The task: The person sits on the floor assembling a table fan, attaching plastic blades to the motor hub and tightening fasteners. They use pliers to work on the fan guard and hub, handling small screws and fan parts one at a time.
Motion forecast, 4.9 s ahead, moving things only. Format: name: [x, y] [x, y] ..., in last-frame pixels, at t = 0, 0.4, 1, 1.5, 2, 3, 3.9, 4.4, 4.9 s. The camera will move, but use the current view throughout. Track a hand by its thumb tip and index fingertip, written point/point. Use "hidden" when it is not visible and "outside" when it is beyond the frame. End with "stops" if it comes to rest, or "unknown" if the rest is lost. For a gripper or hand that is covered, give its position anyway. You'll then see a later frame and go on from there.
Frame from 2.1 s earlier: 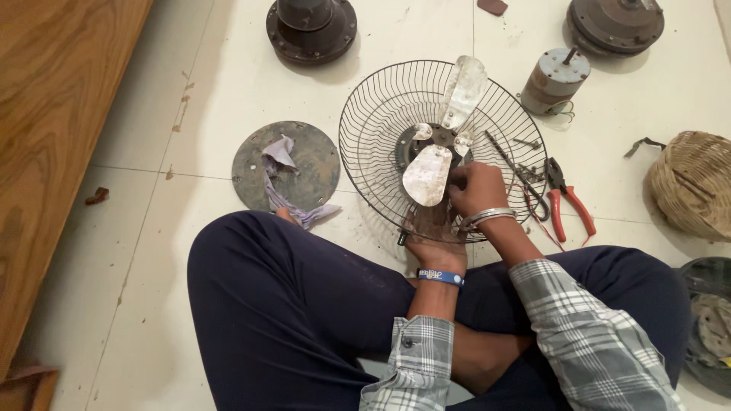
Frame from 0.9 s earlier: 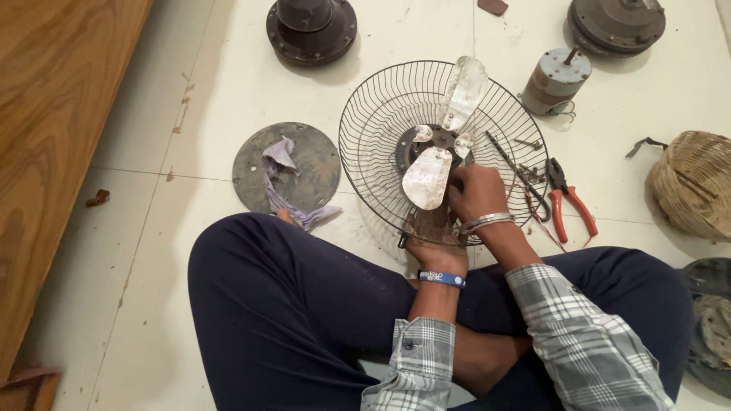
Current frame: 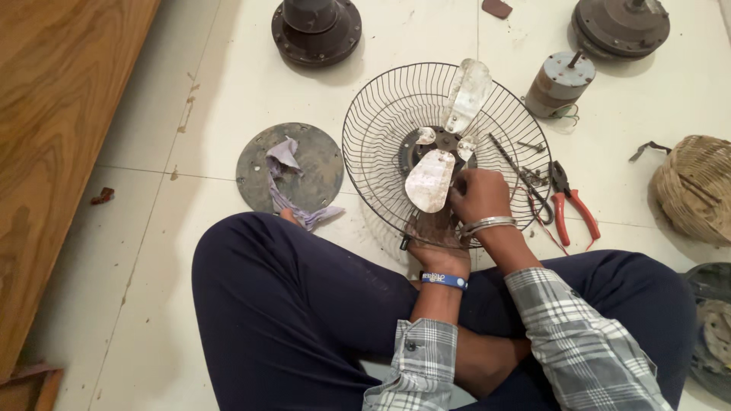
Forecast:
left hand: [405, 207]/[434, 179] [403, 210]/[431, 184] [401, 208]/[429, 181] [400, 212]/[424, 187] [398, 207]/[424, 180] [412, 195]/[434, 175] [479, 199]/[471, 174] [482, 200]/[475, 178] [484, 221]/[478, 194]
right hand: [452, 187]/[455, 181] [452, 188]/[451, 180] [446, 193]/[451, 188] [444, 193]/[443, 185] [443, 196]/[448, 186] [511, 167]/[503, 166] [454, 201]/[450, 186] [442, 217]/[455, 211] [446, 246]/[443, 233]

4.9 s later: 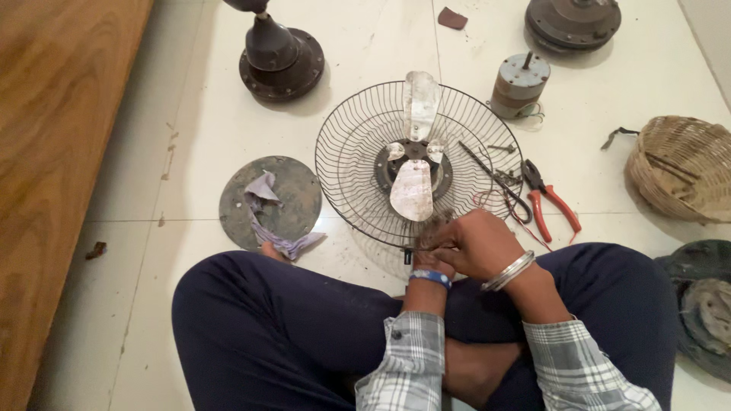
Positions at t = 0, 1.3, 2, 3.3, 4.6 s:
left hand: [472, 225]/[463, 200] [462, 232]/[467, 219] [440, 202]/[440, 197] [443, 218]/[448, 206] [435, 193]/[439, 186]
right hand: [435, 256]/[430, 243] [500, 181]/[478, 179] [462, 200]/[453, 183] [479, 174]/[443, 175] [454, 199]/[456, 183]

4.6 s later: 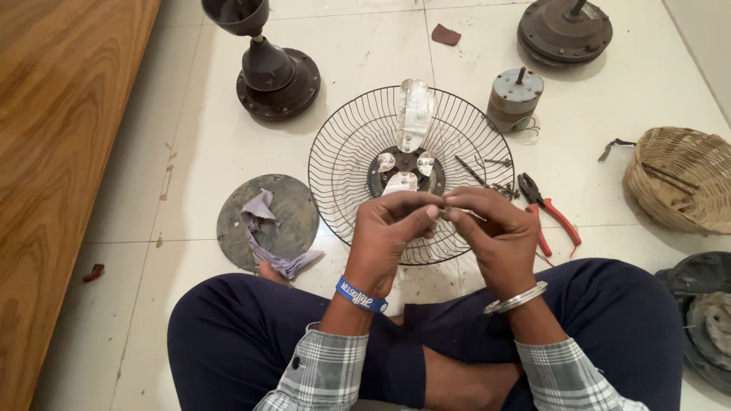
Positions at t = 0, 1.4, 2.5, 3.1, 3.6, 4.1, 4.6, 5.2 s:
left hand: [431, 209]/[435, 202] [440, 209]/[436, 206] [433, 204]/[434, 203] [437, 208]/[436, 206] [444, 212]/[442, 211] stops
right hand: [451, 214]/[452, 198] [445, 213]/[441, 203] [442, 217]/[443, 202] [445, 212]/[443, 202] [451, 206]/[445, 206] [455, 203]/[444, 223] [450, 204]/[444, 210] [454, 206]/[444, 216]

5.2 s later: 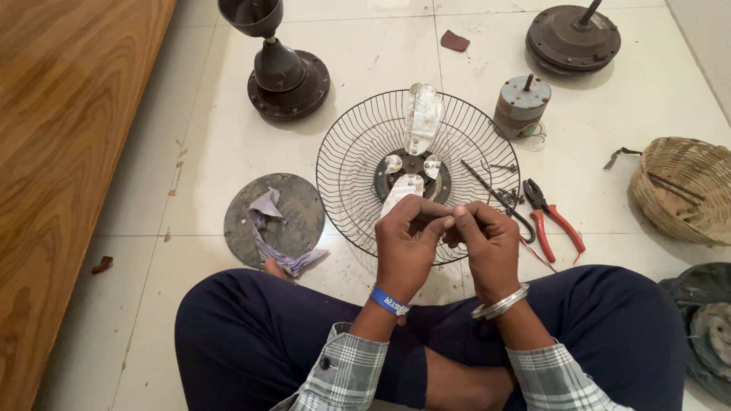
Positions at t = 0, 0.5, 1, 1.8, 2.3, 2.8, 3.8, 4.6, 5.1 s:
left hand: [451, 218]/[446, 215] [448, 219]/[444, 215] [444, 217]/[441, 215] [444, 216]/[442, 214] [442, 213]/[439, 212] [444, 214]/[443, 214] [445, 214]/[441, 216] [450, 218]/[446, 209] [448, 218]/[444, 200]
right hand: [459, 210]/[449, 220] [456, 210]/[450, 210] [452, 209]/[446, 213] [455, 215]/[452, 211] [454, 218]/[450, 206] [455, 215]/[452, 206] [451, 218]/[448, 210] [456, 214]/[447, 222] [479, 201]/[470, 205]

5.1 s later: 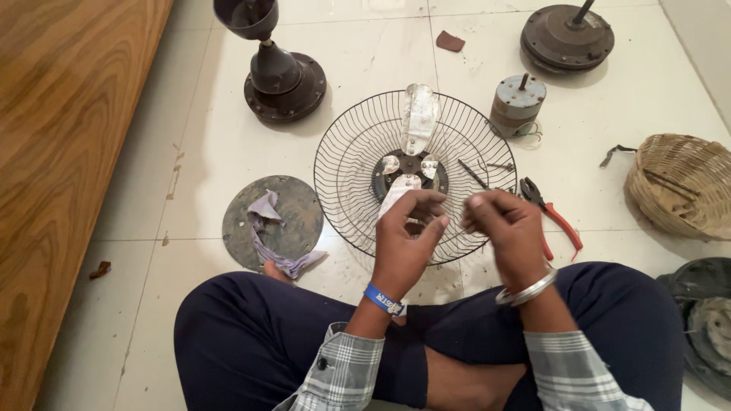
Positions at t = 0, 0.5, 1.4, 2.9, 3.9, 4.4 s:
left hand: [446, 217]/[442, 200] [403, 197]/[403, 191] [429, 234]/[422, 221] [421, 259]/[405, 241] [412, 253]/[404, 243] [385, 238]/[396, 232]
right hand: [477, 200]/[468, 204] [525, 183]/[527, 184] [510, 188]/[527, 167] [489, 199]/[489, 201] [423, 232]/[442, 262] [398, 219]/[389, 241]

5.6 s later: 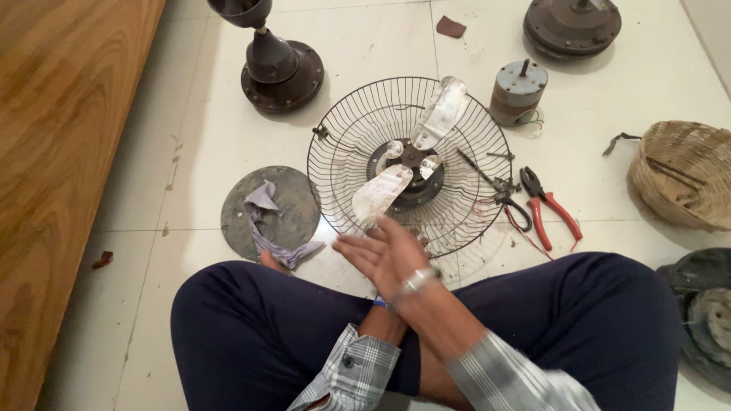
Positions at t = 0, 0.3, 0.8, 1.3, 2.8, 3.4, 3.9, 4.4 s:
left hand: [395, 229]/[363, 229] [404, 241]/[407, 227] [407, 250]/[399, 226] [407, 248]/[395, 230] [466, 296]/[450, 290] [455, 291]/[433, 289] [449, 295]/[422, 293] [438, 295]/[416, 301]
right hand: [386, 220]/[367, 230] [462, 222]/[429, 248] [488, 256]/[449, 284] [490, 272]/[462, 303] [487, 324]/[468, 286] [463, 337]/[456, 284] [454, 338]/[445, 288] [448, 340]/[436, 291]

